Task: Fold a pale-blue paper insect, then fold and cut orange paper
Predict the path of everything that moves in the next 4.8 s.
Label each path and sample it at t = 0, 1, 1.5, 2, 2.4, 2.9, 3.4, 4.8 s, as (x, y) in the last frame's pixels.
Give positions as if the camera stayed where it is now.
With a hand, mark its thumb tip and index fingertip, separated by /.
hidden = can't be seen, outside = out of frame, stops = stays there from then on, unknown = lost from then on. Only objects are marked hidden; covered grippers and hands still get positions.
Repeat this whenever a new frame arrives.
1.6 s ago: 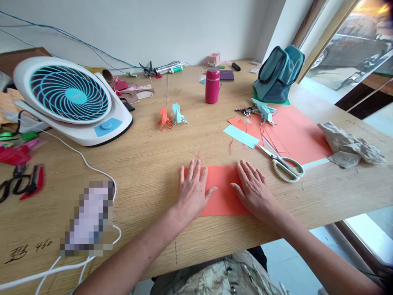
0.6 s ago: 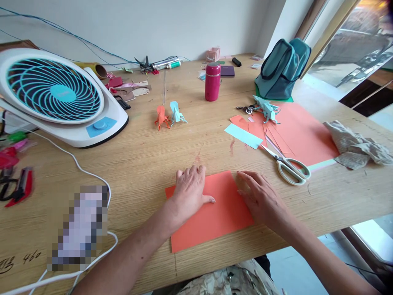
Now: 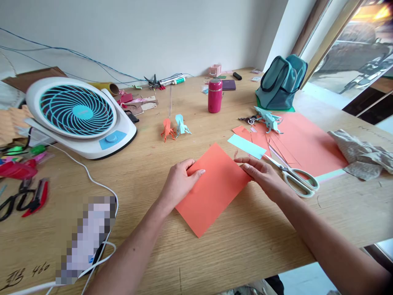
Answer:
small orange paper sheet: (210, 188) (216, 190) (216, 193) (217, 172) (227, 166) (223, 171) (223, 193) (224, 181)
left hand: (203, 170)/(194, 176) (208, 181)/(206, 182) (210, 183)/(206, 183) (209, 170)/(208, 168) (214, 177)/(207, 182) (210, 175)/(203, 181) (224, 187)/(222, 174) (211, 168)/(214, 169)
right hand: (244, 164)/(235, 162) (245, 167)/(246, 181) (251, 162)/(255, 174) (238, 174)/(241, 187) (248, 165)/(251, 178) (241, 173)/(245, 186) (238, 201)/(230, 192) (245, 190)/(235, 175)

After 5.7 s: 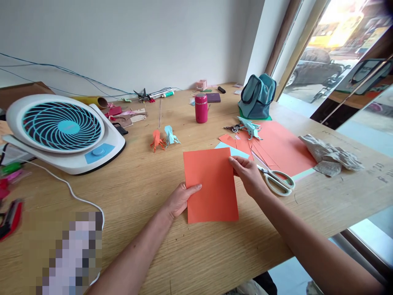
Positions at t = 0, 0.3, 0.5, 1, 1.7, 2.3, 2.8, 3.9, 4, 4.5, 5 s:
small orange paper sheet: (211, 185) (210, 187) (208, 185) (192, 171) (186, 169) (187, 169) (189, 171) stops
white-handled scissors: (273, 177) (273, 177) (273, 177) (272, 176) (249, 220) (246, 230) (243, 223) (243, 220) (242, 220) (240, 224) (238, 222)
left hand: (204, 186)/(206, 180) (205, 186)/(207, 181) (201, 184)/(203, 179) (183, 174)/(186, 170) (178, 171)/(181, 167) (178, 172)/(181, 167) (180, 173)/(184, 168) (181, 174)/(183, 168) stops
right hand: (228, 158)/(231, 169) (227, 154)/(228, 164) (251, 157)/(246, 155) (274, 177)/(274, 176) (260, 229)/(233, 228) (258, 232)/(230, 248) (255, 224)/(228, 240) (247, 217)/(233, 235) (246, 218)/(233, 236) (242, 222)/(225, 240) (241, 220)/(228, 241)

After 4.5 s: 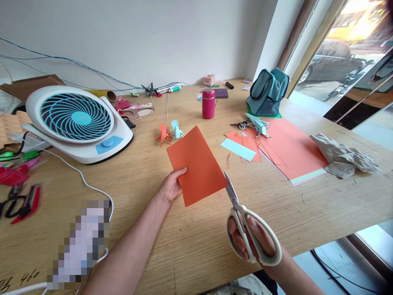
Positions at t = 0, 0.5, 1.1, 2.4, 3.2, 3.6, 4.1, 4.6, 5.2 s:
small orange paper sheet: (196, 166) (195, 166) (196, 167) (196, 170) (197, 172) (197, 173) (197, 172) (194, 172) (198, 194)
white-handled scissors: (244, 218) (242, 216) (237, 214) (233, 212) (232, 208) (230, 205) (233, 204) (234, 214) (253, 169)
left hand: (188, 169)/(190, 164) (187, 169)/(190, 162) (188, 170)/(190, 164) (189, 172)/(190, 167) (190, 173)/(191, 167) (191, 173)/(191, 165) (190, 173)/(190, 166) (186, 171)/(187, 167) (194, 182)/(200, 175)
right hand: (246, 216)/(228, 233) (245, 215)/(231, 234) (241, 213)/(224, 229) (237, 212)/(221, 226) (236, 207)/(220, 223) (234, 203)/(219, 219) (237, 203)/(221, 217) (239, 213)/(219, 228) (240, 181)/(243, 165)

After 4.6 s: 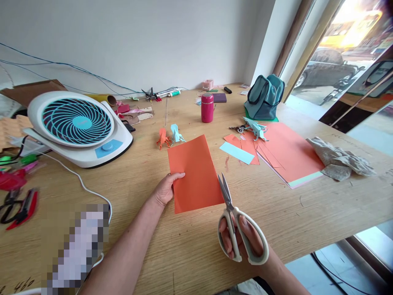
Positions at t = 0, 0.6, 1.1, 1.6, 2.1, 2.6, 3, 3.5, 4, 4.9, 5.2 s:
small orange paper sheet: (194, 175) (198, 198) (201, 181) (201, 163) (195, 170) (180, 159) (181, 160) (181, 160) (181, 160) (187, 167) (187, 169)
white-handled scissors: (234, 217) (252, 173) (239, 173) (242, 161) (235, 167) (234, 219) (232, 218) (230, 217) (231, 217) (228, 208) (229, 209)
left hand: (186, 175)/(186, 170) (193, 186)/(200, 179) (179, 165)/(194, 172) (191, 173)/(194, 166) (183, 164)/(183, 163) (170, 158)/(171, 158) (170, 158)/(171, 158) (171, 159)/(173, 158) (170, 160)/(174, 158) (175, 165)/(179, 161) (178, 166)/(179, 162)
right hand: (239, 216)/(219, 232) (240, 184)/(242, 168) (232, 179)/(234, 175) (225, 171)/(232, 168) (220, 180)/(224, 174) (244, 218)/(219, 234) (241, 214)/(218, 238) (241, 214)/(216, 241) (242, 214)/(216, 237) (235, 203)/(214, 223) (235, 204)/(216, 224)

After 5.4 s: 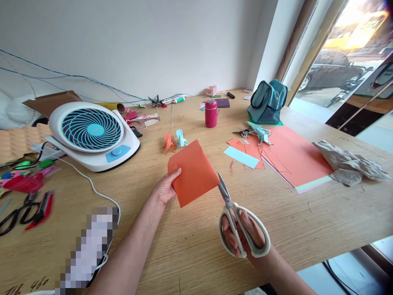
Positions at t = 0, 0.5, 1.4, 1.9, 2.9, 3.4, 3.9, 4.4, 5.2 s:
small orange paper sheet: (192, 173) (189, 171) (185, 173) (186, 175) (189, 178) (188, 178) (188, 179) stops
white-handled scissors: (235, 214) (234, 222) (229, 227) (225, 225) (224, 220) (223, 218) (222, 213) (221, 211) (221, 208)
left hand: (183, 170)/(184, 166) (178, 170)/(179, 163) (173, 172)/(174, 162) (173, 174)/(174, 167) (176, 177)/(178, 169) (176, 177)/(178, 170) (177, 178)/(180, 170) (176, 178)/(180, 170) (179, 179)/(182, 172)
right hand: (241, 210)/(224, 230) (239, 221)/(222, 240) (237, 226)/(219, 247) (234, 224)/(209, 235) (232, 218)/(211, 236) (229, 215)/(210, 235) (228, 209)/(210, 228) (226, 207)/(208, 226) (228, 204)/(209, 224)

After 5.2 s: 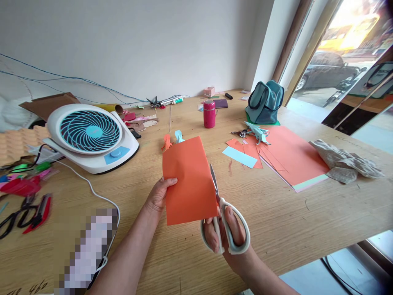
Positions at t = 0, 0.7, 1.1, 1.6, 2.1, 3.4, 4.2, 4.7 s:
small orange paper sheet: (189, 182) (189, 182) (189, 182) (191, 181) (194, 183) (201, 177) (201, 175) (201, 183)
white-handled scissors: (220, 206) (219, 202) (220, 200) (240, 194) (261, 178) (264, 176) stops
left hand: (178, 180)/(181, 172) (178, 180)/(181, 172) (179, 181)/(181, 174) (180, 180)/(182, 172) (189, 182)/(183, 170) (187, 174)/(188, 165) (202, 186)/(195, 197) (203, 191)/(207, 191)
right hand: (227, 203)/(209, 223) (224, 198)/(210, 222) (223, 196)/(213, 227) (238, 196)/(224, 203) (261, 184)/(267, 184) (223, 190)/(219, 194) stops

